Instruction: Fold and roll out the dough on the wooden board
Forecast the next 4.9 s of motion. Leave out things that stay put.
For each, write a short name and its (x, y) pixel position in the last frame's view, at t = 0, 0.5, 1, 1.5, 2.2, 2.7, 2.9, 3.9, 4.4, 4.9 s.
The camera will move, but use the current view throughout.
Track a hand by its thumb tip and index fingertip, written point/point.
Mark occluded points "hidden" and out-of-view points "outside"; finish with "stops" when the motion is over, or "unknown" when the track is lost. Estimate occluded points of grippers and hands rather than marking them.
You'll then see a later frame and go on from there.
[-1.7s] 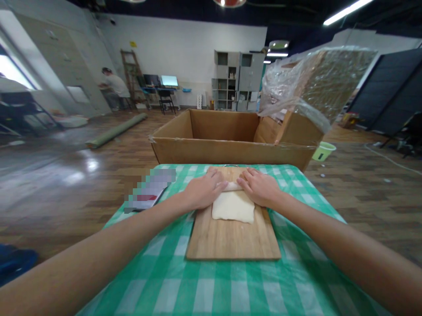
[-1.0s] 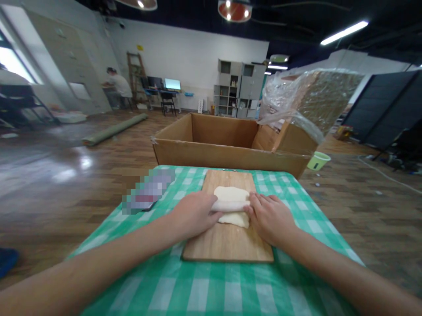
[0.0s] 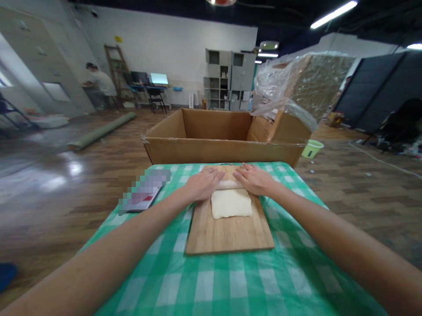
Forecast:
wooden rolling pin: (228, 184) (230, 199) (231, 188) (230, 206) (231, 204) (230, 202) (231, 190) (230, 209) (232, 219) (235, 223)
left hand: (222, 177)/(221, 178) (225, 209)/(215, 188) (223, 182)/(217, 176) (227, 230)/(217, 199) (227, 224)/(217, 194) (228, 212)/(216, 190) (227, 186)/(217, 180) (229, 231)/(219, 199) (229, 259)/(222, 213) (229, 279)/(223, 225)
right hand: (235, 177)/(236, 177) (240, 207)/(241, 183) (237, 179)/(234, 181) (242, 233)/(242, 196) (238, 227)/(240, 194) (241, 214)/(239, 189) (235, 180)/(232, 177) (239, 241)/(242, 200) (244, 267)/(243, 212) (246, 287)/(245, 221)

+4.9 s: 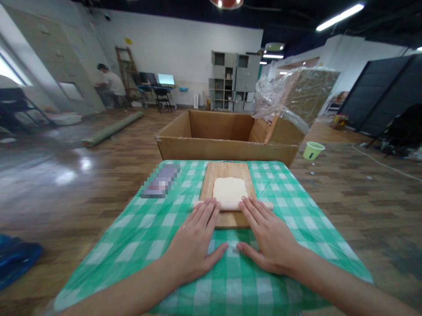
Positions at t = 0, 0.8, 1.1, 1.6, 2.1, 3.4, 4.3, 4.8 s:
wooden rolling pin: (232, 205) (230, 197) (230, 203) (231, 206) (230, 208) (231, 206) (227, 190) (229, 208)
left hand: (226, 245)/(222, 206) (229, 212)/(223, 189) (222, 224)/(224, 193) (225, 246)/(222, 202) (223, 248)/(221, 206) (224, 237)/(220, 200) (219, 183)/(219, 179) (225, 238)/(218, 199)
right hand: (238, 250)/(240, 204) (241, 195)/(238, 187) (239, 224)/(241, 196) (241, 226)/(240, 197) (241, 223)/(240, 197) (240, 221)/(239, 193) (234, 181)/(233, 178) (239, 242)/(243, 199)

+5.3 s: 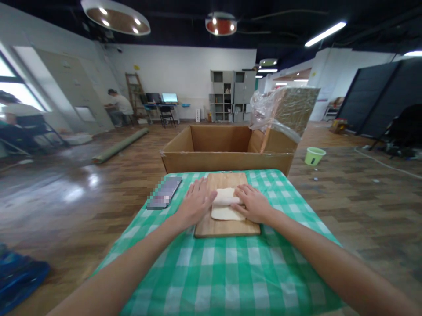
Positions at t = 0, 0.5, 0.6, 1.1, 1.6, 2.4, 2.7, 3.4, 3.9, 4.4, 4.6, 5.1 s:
wooden rolling pin: (226, 201) (234, 180) (233, 182) (249, 191) (243, 194) (228, 192) (229, 188) (228, 188) (226, 198) (228, 190) (228, 189) (225, 203)
left hand: (215, 193)/(211, 184) (219, 213)/(206, 218) (222, 216)/(208, 218) (217, 209)/(210, 206) (217, 190)/(213, 190) (223, 188)/(222, 182) (223, 182)/(224, 181) (224, 185)/(225, 184) (222, 206)/(219, 190) (225, 187)/(225, 183) (225, 188)/(225, 181) (222, 220)/(217, 197)
right hand: (233, 205)/(235, 196) (234, 193)/(240, 190) (234, 197)/(241, 192) (247, 204)/(250, 201) (239, 203)/(241, 203) (233, 188)/(236, 187) (233, 182)/(230, 181) (233, 185)/(231, 181) (229, 213)/(235, 191) (234, 186)/(236, 187) (235, 186)/(236, 186) (229, 225)/(236, 199)

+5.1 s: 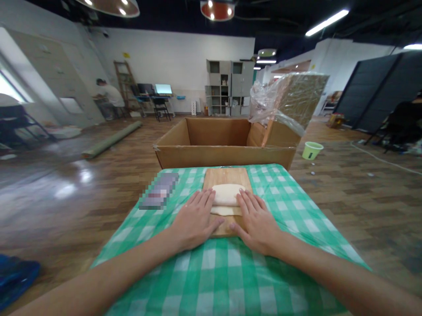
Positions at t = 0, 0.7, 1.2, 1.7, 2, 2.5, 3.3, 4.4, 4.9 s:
wooden rolling pin: (226, 201) (220, 201) (225, 203) (226, 220) (220, 231) (280, 221) (287, 218) (242, 195) (221, 196)
sheet of pale dough: (227, 197) (227, 197) (227, 197) (227, 197) (227, 197) (227, 201) (225, 187) (224, 205) (224, 205)
left hand: (223, 219)/(216, 194) (224, 228)/(216, 199) (230, 210)/(229, 193) (231, 249)/(227, 208) (215, 198)/(218, 192) (227, 200)/(220, 193) (222, 175)/(217, 178) (206, 188)/(206, 175) (217, 195)/(213, 183)
right hand: (230, 225)/(237, 196) (226, 198)/(228, 189) (226, 218)/(224, 196) (228, 255)/(224, 216) (241, 233)/(237, 227) (300, 231)/(292, 231) (231, 182)/(227, 180) (256, 204)/(260, 207) (229, 192)/(231, 186)

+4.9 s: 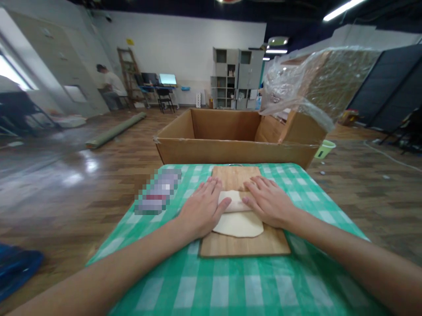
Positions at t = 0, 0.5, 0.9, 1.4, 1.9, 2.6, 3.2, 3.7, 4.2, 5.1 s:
wooden rolling pin: (235, 205) (236, 195) (243, 211) (238, 191) (251, 167) (251, 172) (241, 196) (241, 188) (243, 201) (238, 184)
sheet of pale dough: (237, 217) (237, 217) (237, 217) (237, 217) (248, 211) (246, 211) (252, 214) stops
left hand: (228, 201)/(223, 184) (227, 186)/(228, 184) (233, 206)/(225, 186) (229, 182)/(232, 179) (238, 218)/(243, 204) (231, 210)/(230, 191) (229, 197)/(225, 182) (230, 181)/(228, 182) (237, 210)/(228, 187) (232, 175)/(230, 173)
right hand: (244, 198)/(245, 189) (245, 185)/(242, 181) (250, 217)/(253, 194) (244, 176)/(250, 181) (255, 168)/(261, 188) (257, 192)/(265, 197) (243, 201)/(252, 194) (246, 184)/(245, 185) (249, 209)/(248, 189) (242, 176)/(236, 173)

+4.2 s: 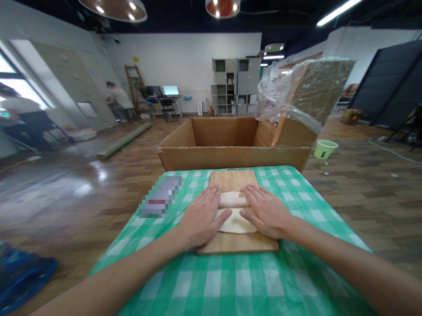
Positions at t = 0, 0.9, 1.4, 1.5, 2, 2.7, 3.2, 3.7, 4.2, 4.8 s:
wooden rolling pin: (233, 202) (232, 187) (232, 188) (233, 191) (232, 198) (234, 193) (231, 198) (237, 195) (238, 192) (236, 189)
left hand: (230, 211)/(223, 190) (228, 178)/(227, 177) unknown
right hand: (241, 209)/(241, 191) (237, 179)/(233, 177) (238, 182)/(237, 177) (238, 186)/(238, 178) (236, 209)/(237, 192) (236, 198)/(241, 182) (227, 218)/(239, 191) (245, 197)/(243, 191) (240, 175)/(240, 175) (238, 175)/(234, 172)

